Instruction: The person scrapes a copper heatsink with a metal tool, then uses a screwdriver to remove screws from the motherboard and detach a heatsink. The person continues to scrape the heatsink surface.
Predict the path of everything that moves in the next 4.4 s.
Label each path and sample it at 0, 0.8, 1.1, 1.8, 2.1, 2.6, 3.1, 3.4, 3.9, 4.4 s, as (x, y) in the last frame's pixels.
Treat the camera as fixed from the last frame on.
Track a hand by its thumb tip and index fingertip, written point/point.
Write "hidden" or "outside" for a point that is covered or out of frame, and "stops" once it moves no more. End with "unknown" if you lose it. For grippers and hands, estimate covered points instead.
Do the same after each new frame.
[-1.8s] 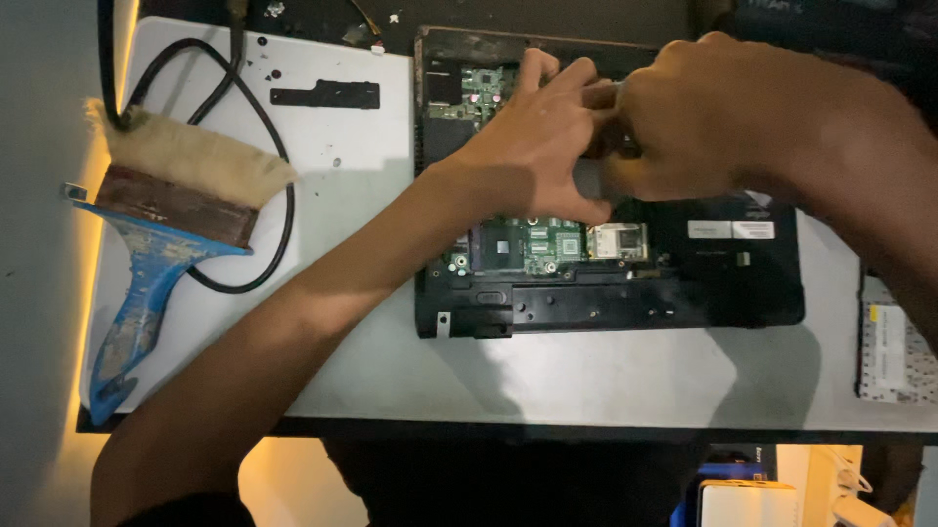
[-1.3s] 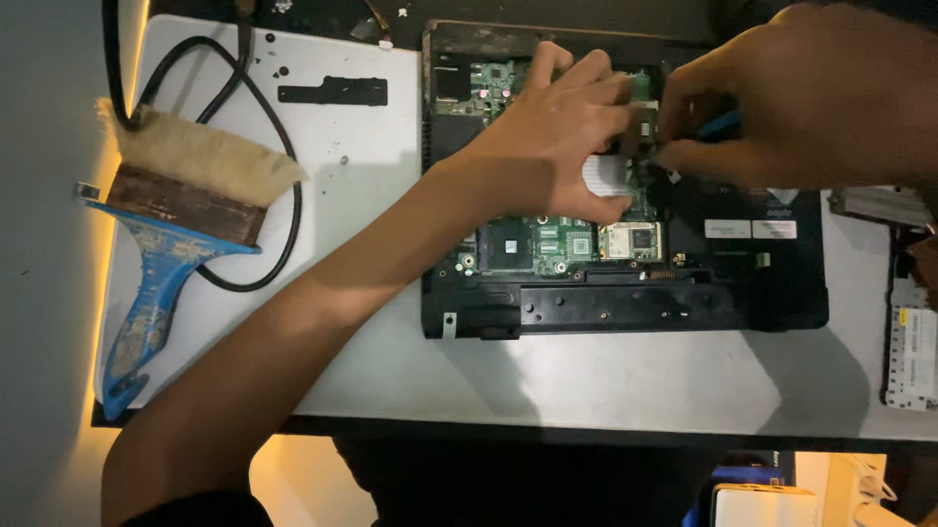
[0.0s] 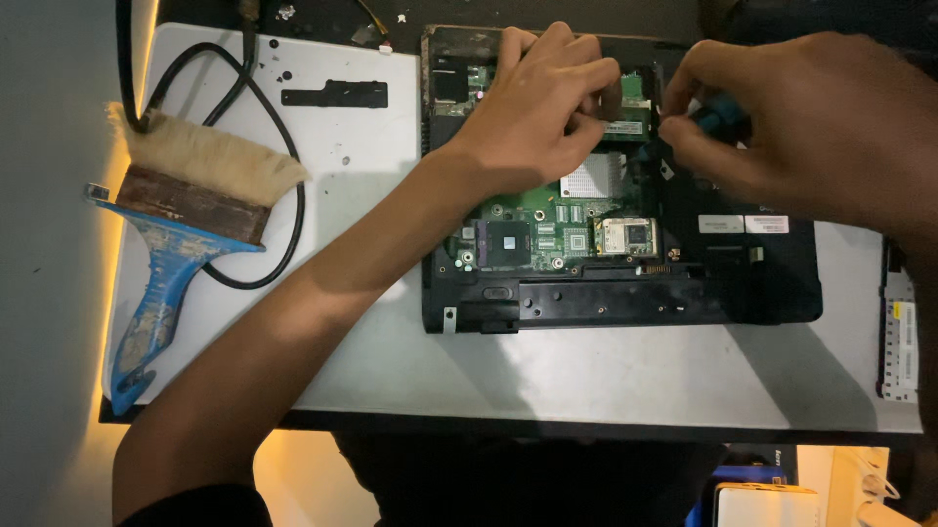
blue and black screwdriver: (709, 119) (691, 109) (711, 99) (660, 141) (658, 141) hidden hidden hidden hidden (622, 156)
left hand: (578, 108)/(592, 122) (574, 110)/(593, 120) (570, 111)/(594, 120) (576, 129)/(605, 117) (568, 125)/(599, 117) (609, 116)/(607, 108) (606, 117)/(599, 117) (606, 110)/(603, 117) (592, 121)/(610, 115) (600, 121)/(602, 120)
right hand: (667, 134)/(679, 109) (664, 131)/(662, 79) (666, 100)/(677, 82) (623, 155)/(618, 121) (623, 157)/(616, 126) (592, 160)/(591, 146) (590, 167)/(599, 165) (604, 167)/(581, 170) (600, 158)/(605, 121) (602, 174)/(594, 118)

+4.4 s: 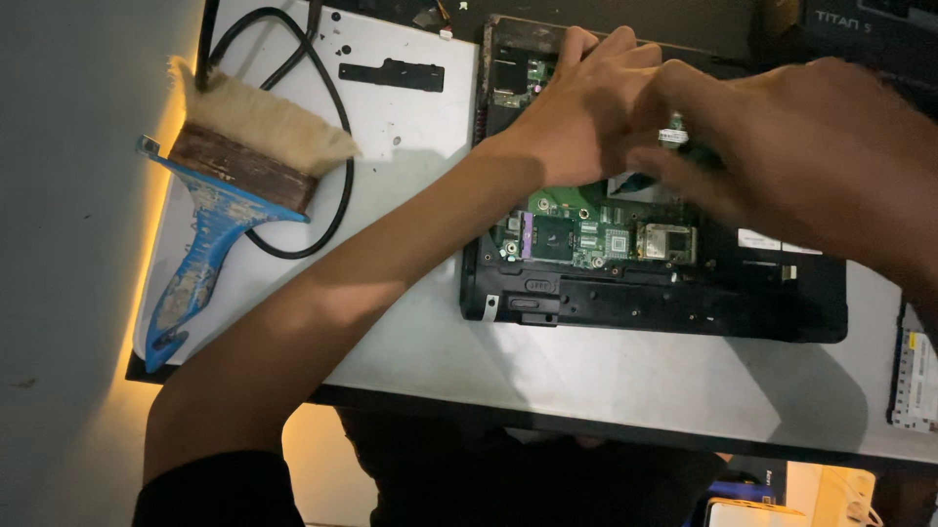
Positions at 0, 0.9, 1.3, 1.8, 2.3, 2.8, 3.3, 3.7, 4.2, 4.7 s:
blue and black screwdriver: (677, 161) (686, 132) (797, 116) (776, 124) (753, 135) (749, 129) (734, 144) (727, 141) (731, 150) (722, 149)
left hand: (652, 126)/(656, 125) (667, 111)/(655, 124) (641, 112)/(649, 136) (643, 121)/(655, 138) stops
right hand: (655, 177)/(652, 122) (679, 173)/(650, 113) (773, 125)/(776, 91) (744, 140)/(754, 109) (716, 149)/(751, 131) (720, 139)/(744, 131) (715, 153)/(739, 160) (720, 154)/(704, 146) (714, 163)/(727, 172) (702, 168)/(741, 170)

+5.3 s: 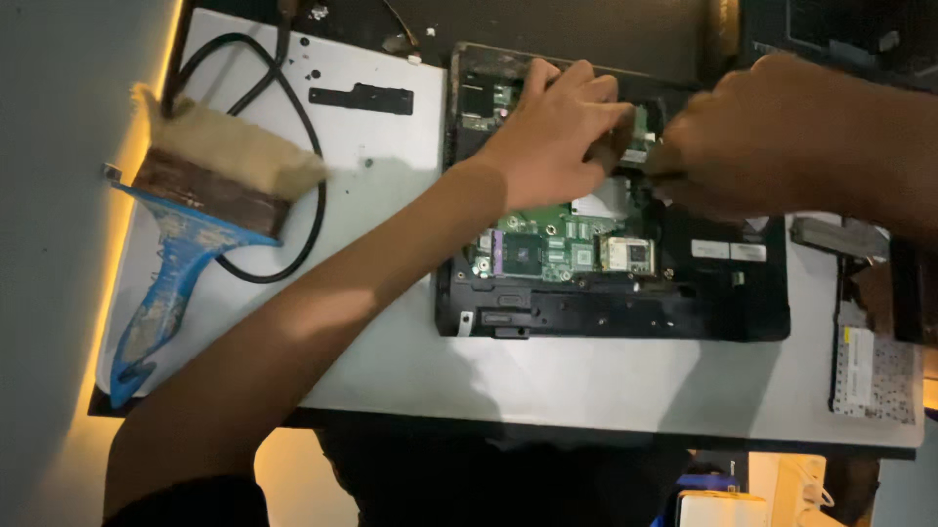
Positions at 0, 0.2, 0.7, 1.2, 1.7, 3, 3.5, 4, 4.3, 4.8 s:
blue and black screwdriver: hidden hidden hidden hidden hidden (704, 143) (699, 149) (743, 118) (753, 112) (758, 92)
left hand: (595, 147)/(609, 152) (597, 148)/(606, 153) (594, 155)/(603, 150) (596, 152)/(603, 154) (599, 137)/(609, 154) (576, 204)/(570, 212) (580, 202)/(577, 208) (586, 205)/(574, 212) (584, 212)/(573, 212) (550, 146)/(539, 159)
right hand: (665, 186)/(714, 186) (660, 183)/(691, 188) (690, 182)/(680, 197) (675, 189)/(670, 186) (681, 119)/(712, 132) (667, 146)/(688, 130) (696, 169)/(673, 124) (709, 135)/(710, 93) (728, 115)/(736, 72) (722, 101)/(748, 58)

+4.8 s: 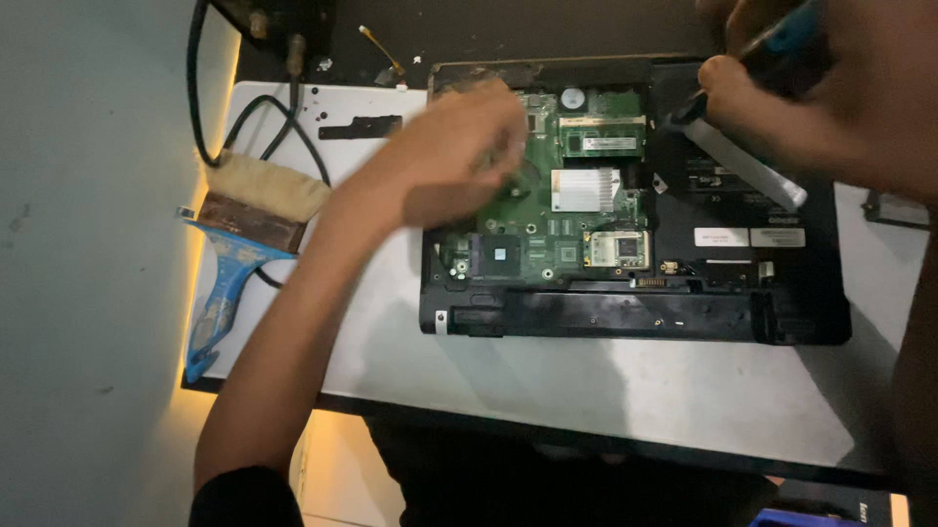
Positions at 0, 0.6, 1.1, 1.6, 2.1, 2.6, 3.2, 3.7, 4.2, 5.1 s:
blue and black screwdriver: (747, 59) (680, 130) (663, 140) (650, 88) (647, 92) (645, 93) (648, 95) (693, 75) (644, 135) (653, 98)
small silver finned heatsink: (583, 190) (583, 190) (583, 190) (581, 195) (583, 194) (584, 193) (592, 182) (589, 179) (584, 183) (583, 155)
left hand: (511, 152)/(503, 166) (351, 172)/(360, 185) (489, 156)/(498, 151) (582, 213)/(571, 174) (582, 214)/(566, 171) (581, 220)/(561, 170) (576, 194)/(570, 152) (572, 197)/(570, 151) (567, 179)/(559, 159) (587, 192)/(573, 132)
right hand: (706, 76)/(728, 24) (647, 162)/(656, 147) (646, 167)/(654, 162) (637, 60)/(633, 96) (632, 61)/(634, 97) (631, 64)/(631, 99) (631, 61)/(631, 99) (664, 112)/(671, 113) (618, 166)/(658, 174) (620, 129)/(634, 157)

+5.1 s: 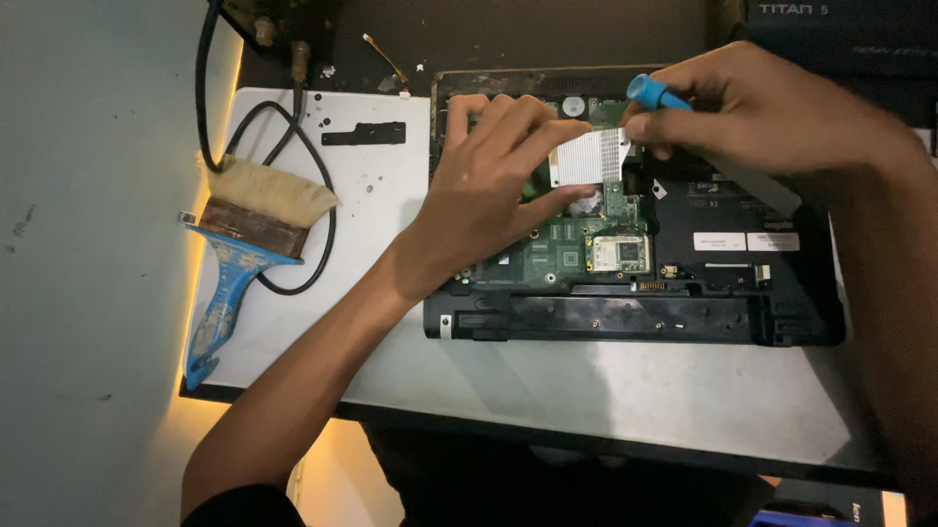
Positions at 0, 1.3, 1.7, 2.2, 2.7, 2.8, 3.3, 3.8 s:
blue and black screwdriver: (660, 100) (582, 140) (578, 141) (602, 139) (733, 64) (736, 64) (736, 109) (784, 126)
small silver finned heatsink: (589, 157) (572, 145) (374, 161) (366, 143) (426, 144) (464, 144) (519, 198) (607, 169)
left hand: (594, 191)/(583, 133) (546, 153)/(553, 144) (381, 147)/(314, 160) (374, 130)/(324, 154) (410, 99)/(402, 151) (439, 107)/(446, 152) (524, 142)/(463, 185) (641, 147)/(620, 161)
right hand: (627, 130)/(640, 158) (586, 167)/(574, 156) (590, 161)/(570, 138) (599, 146)/(593, 144) (702, 89)/(698, 63) (723, 86)/(721, 55) (737, 125)/(734, 86) (746, 138)/(745, 91)

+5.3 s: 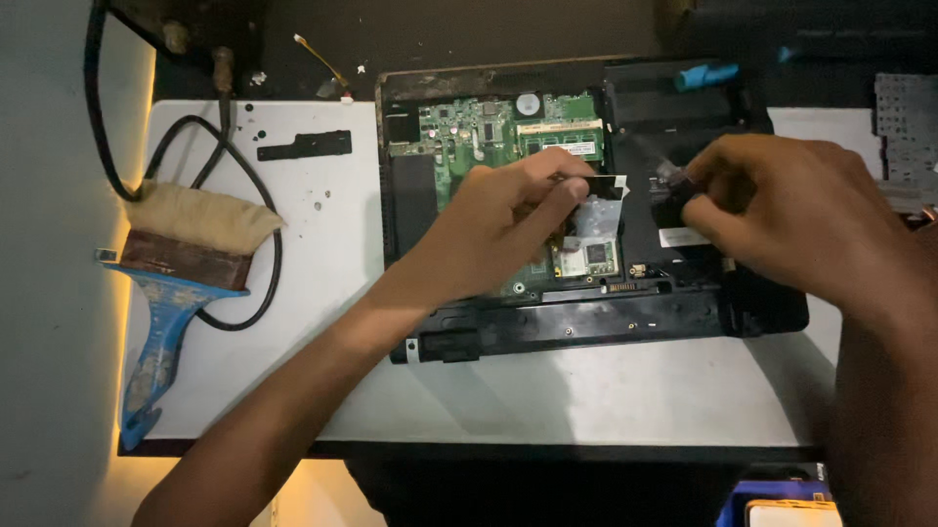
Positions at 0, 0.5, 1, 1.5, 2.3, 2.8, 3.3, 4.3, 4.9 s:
small silver finned heatsink: (598, 209) (590, 225) (587, 233) (586, 237) (585, 238) (586, 239) (586, 239) stops
flat metal scraper blade: (680, 179) (692, 106) (661, 131) (651, 132) (639, 151) (642, 148) (635, 152) (646, 150) (664, 137)
left hand: (578, 191)/(593, 195) (576, 203)/(593, 206) (570, 216)/(586, 195) stops
right hand: (696, 207)/(696, 174) (648, 156)/(677, 149) (612, 187)/(614, 179) (608, 194)/(622, 198) (603, 201)/(601, 194) (602, 202)/(602, 195) (601, 206)/(598, 200) (610, 202)/(610, 198) (622, 192)/(624, 189)

